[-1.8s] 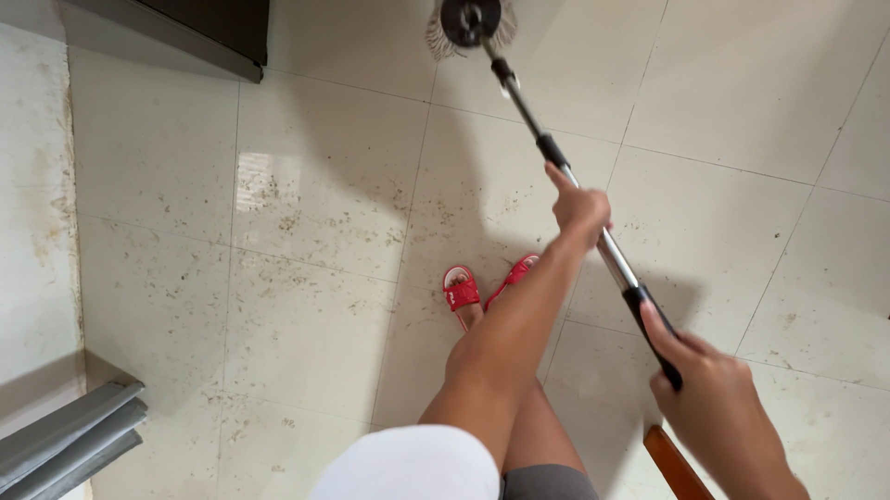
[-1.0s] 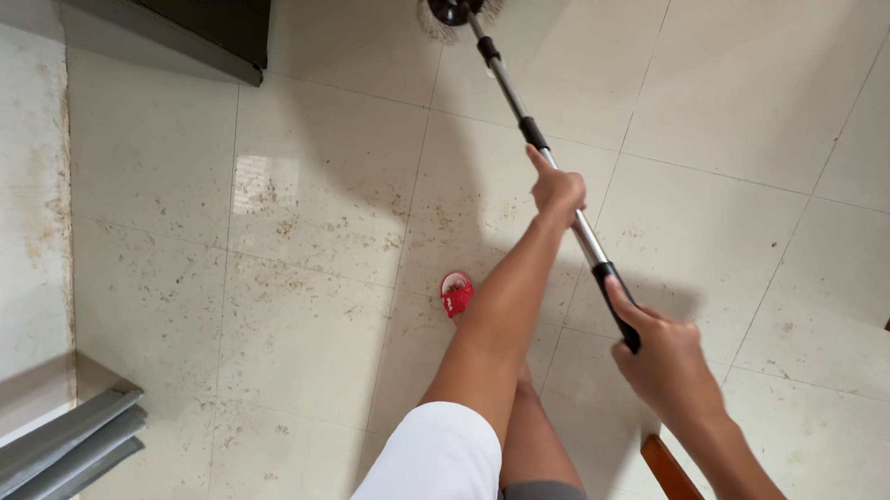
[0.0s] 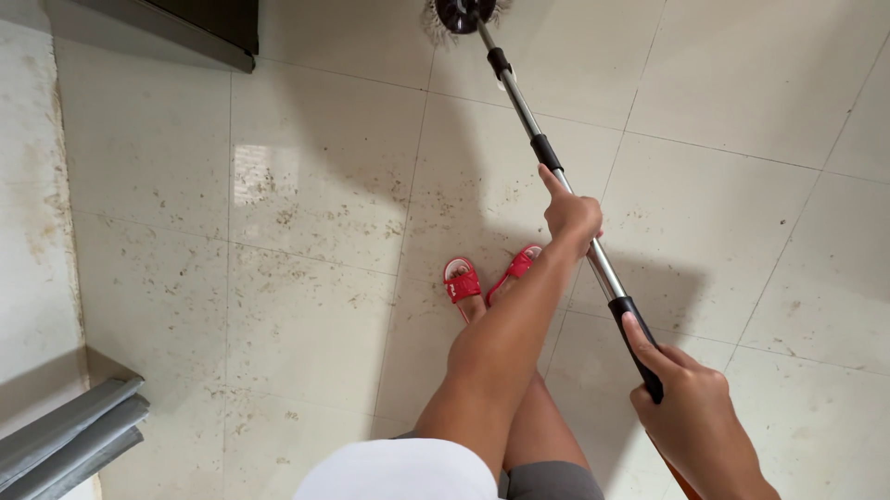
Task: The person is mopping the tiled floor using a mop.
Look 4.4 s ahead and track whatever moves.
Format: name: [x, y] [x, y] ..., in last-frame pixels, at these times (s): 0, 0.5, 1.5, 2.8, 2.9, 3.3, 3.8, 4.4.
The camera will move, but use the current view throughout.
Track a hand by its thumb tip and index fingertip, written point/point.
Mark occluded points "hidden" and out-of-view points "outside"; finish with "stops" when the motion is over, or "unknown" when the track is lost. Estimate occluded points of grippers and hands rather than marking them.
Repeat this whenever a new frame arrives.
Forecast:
spin mop with metal handle and round black head: [545, 153] [538, 147] [510, 108] [500, 58] [527, 97] [625, 253] [584, 123] [593, 199]
left hand: [584, 207]/[534, 168] [574, 203]/[524, 164] [540, 157]/[496, 116] [515, 95]/[484, 81] [545, 127]/[502, 116] [659, 282]/[608, 266] [574, 251]/[576, 205] [641, 289]/[657, 233]
right hand: [640, 386]/[626, 311] [631, 381]/[617, 311] [592, 321]/[587, 248] [584, 250]/[587, 198] [625, 300]/[625, 243] [730, 454]/[752, 404] [651, 275]/[659, 239] [714, 341]/[700, 297]

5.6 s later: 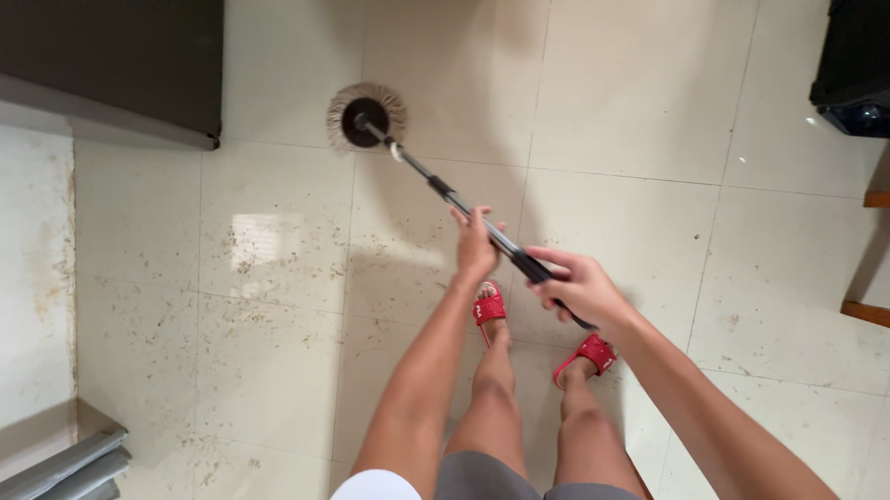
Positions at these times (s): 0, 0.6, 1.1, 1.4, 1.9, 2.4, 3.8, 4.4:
spin mop with metal handle and round black head: [441, 187] [624, 224] [638, 269] [572, 148] [568, 179] [595, 209] [554, 176] [612, 249]
left hand: [501, 223]/[486, 206] [688, 310]/[664, 280] [706, 355]/[695, 315] [611, 265]/[581, 215] [603, 213]/[584, 215] [629, 237]/[621, 240] [579, 197]/[572, 210] [645, 280]/[640, 283]
right hand: [540, 292]/[527, 250] [717, 393]/[714, 353] [787, 455]/[774, 409] [651, 267]/[646, 236] [667, 322]/[662, 288] [684, 388]/[684, 335] [608, 310]/[616, 275] [718, 438]/[718, 385]

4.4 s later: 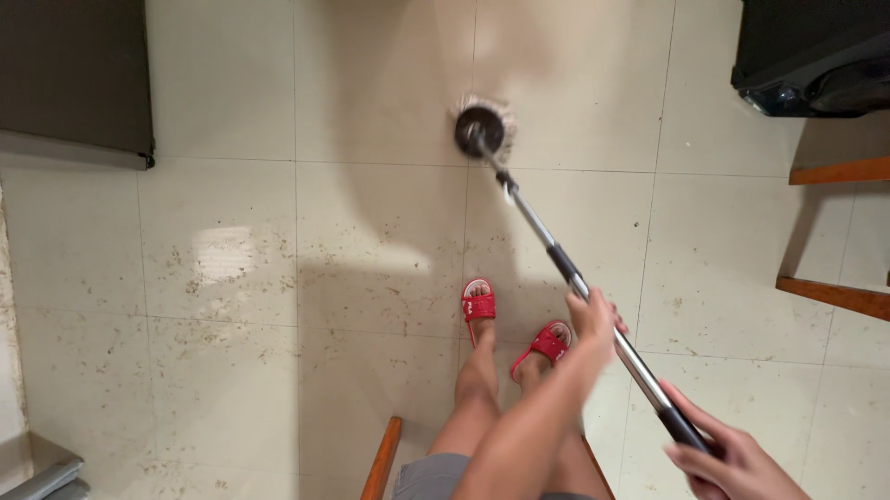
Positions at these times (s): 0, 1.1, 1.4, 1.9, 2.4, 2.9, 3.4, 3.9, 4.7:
spin mop with metal handle and round black head: [562, 261] [534, 243] [585, 319] [541, 188] [610, 293] [590, 309] [508, 231] [647, 320] [647, 226]
left hand: [596, 289]/[592, 292] [559, 274]/[541, 270] [616, 355]/[594, 349] [582, 247]/[575, 250] [655, 323]/[649, 329] [643, 331]/[636, 331] [545, 311]/[556, 299] [701, 371]/[675, 361] [680, 299]/[677, 306]
right hand: [671, 454]/[669, 395] [614, 401]/[607, 364] outside/[671, 473] [613, 321]/[607, 284] [743, 463]/[729, 401] [749, 445]/[715, 403] [587, 314]/[569, 292] [799, 496]/[771, 458] [734, 358]/[708, 325]

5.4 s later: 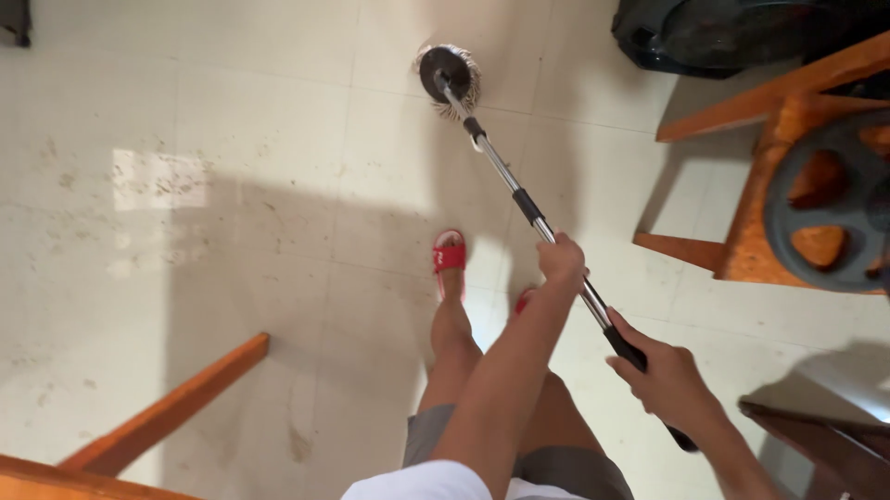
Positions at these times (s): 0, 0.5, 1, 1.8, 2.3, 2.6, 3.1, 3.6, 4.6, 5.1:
spin mop with metal handle and round black head: [527, 206] [516, 194] [520, 194] [514, 202] [509, 208] [498, 186] [494, 104] [562, 268] [527, 158] [534, 170]
left hand: [563, 231]/[560, 248] [541, 212]/[551, 227] [551, 216]/[557, 232] [542, 221]/[548, 236] [539, 226]/[545, 241] [530, 207]/[535, 224] [540, 166]/[523, 159] [605, 328]/[592, 319] [556, 187]/[556, 197] [561, 203]/[563, 211]
right hand: [606, 364]/[612, 316] [601, 326]/[597, 291] [602, 324]/[604, 294] [589, 333]/[591, 298] [584, 341]/[588, 306] [568, 316]/[571, 284] [549, 208]/[534, 204] [660, 422]/[633, 407] [589, 300]/[599, 262] [589, 318]/[595, 284]

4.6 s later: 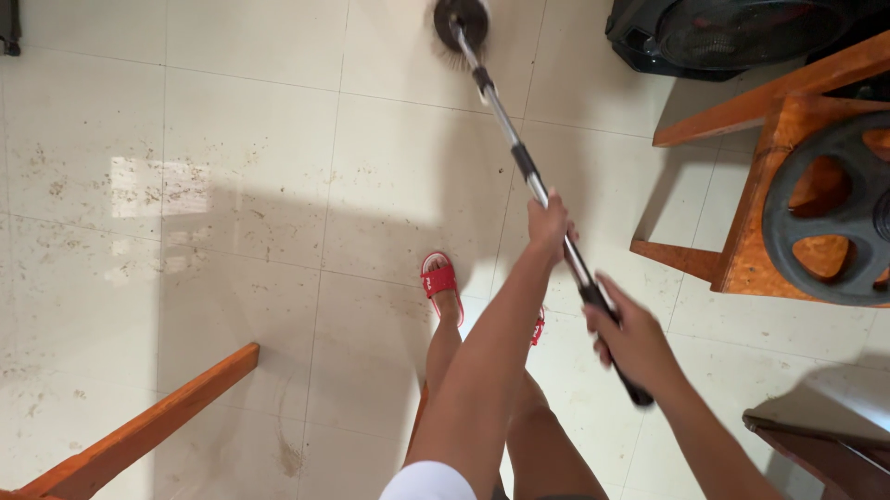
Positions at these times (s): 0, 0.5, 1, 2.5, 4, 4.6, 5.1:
spin mop with metal handle and round black head: [524, 162] [531, 174] [530, 141] [536, 150] [511, 76] [586, 226] [582, 159]
left hand: [555, 191]/[555, 201] [559, 208]/[562, 216] [555, 172]/[561, 192] [563, 183]/[568, 199] [530, 213]/[538, 214] [616, 286]/[607, 288] [602, 213]/[591, 223]
right hand: [589, 311]/[599, 271] [589, 331]/[595, 294] [586, 289]/[593, 252] [590, 301]/[603, 264] [555, 201]/[561, 174] [639, 388]/[639, 361] [611, 309]/[619, 279]

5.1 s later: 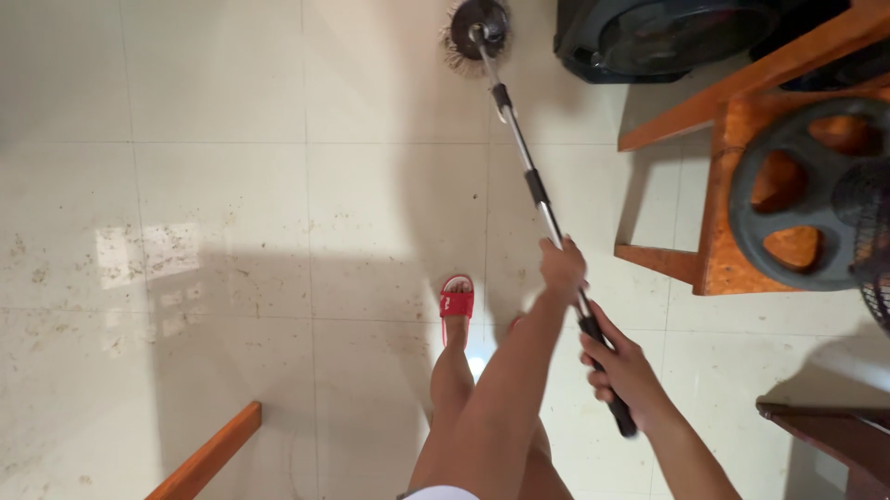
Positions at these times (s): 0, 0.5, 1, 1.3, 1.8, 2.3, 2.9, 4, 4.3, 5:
spin mop with metal handle and round black head: [537, 187] [541, 206] [555, 219] [571, 194] [540, 222] [516, 168] [512, 188] [505, 181] [512, 211] [499, 134]
left hand: [568, 235]/[560, 246] [576, 258]/[568, 269] [601, 288]/[587, 285] [610, 272]/[598, 270] [565, 255]/[564, 270] [535, 196]/[536, 206] [524, 209]/[525, 227] [516, 201]/[512, 218] [524, 233]/[522, 249] [508, 157]/[505, 176]
right hand: [582, 340]/[589, 305] [583, 362]/[596, 327] [605, 401]/[623, 351] [611, 397]/[624, 349] [598, 373]/[597, 348] [571, 308]/[562, 284] [568, 334]/[544, 321] [551, 320]/[531, 319] [562, 362]/[539, 352] [528, 266]/[511, 259]

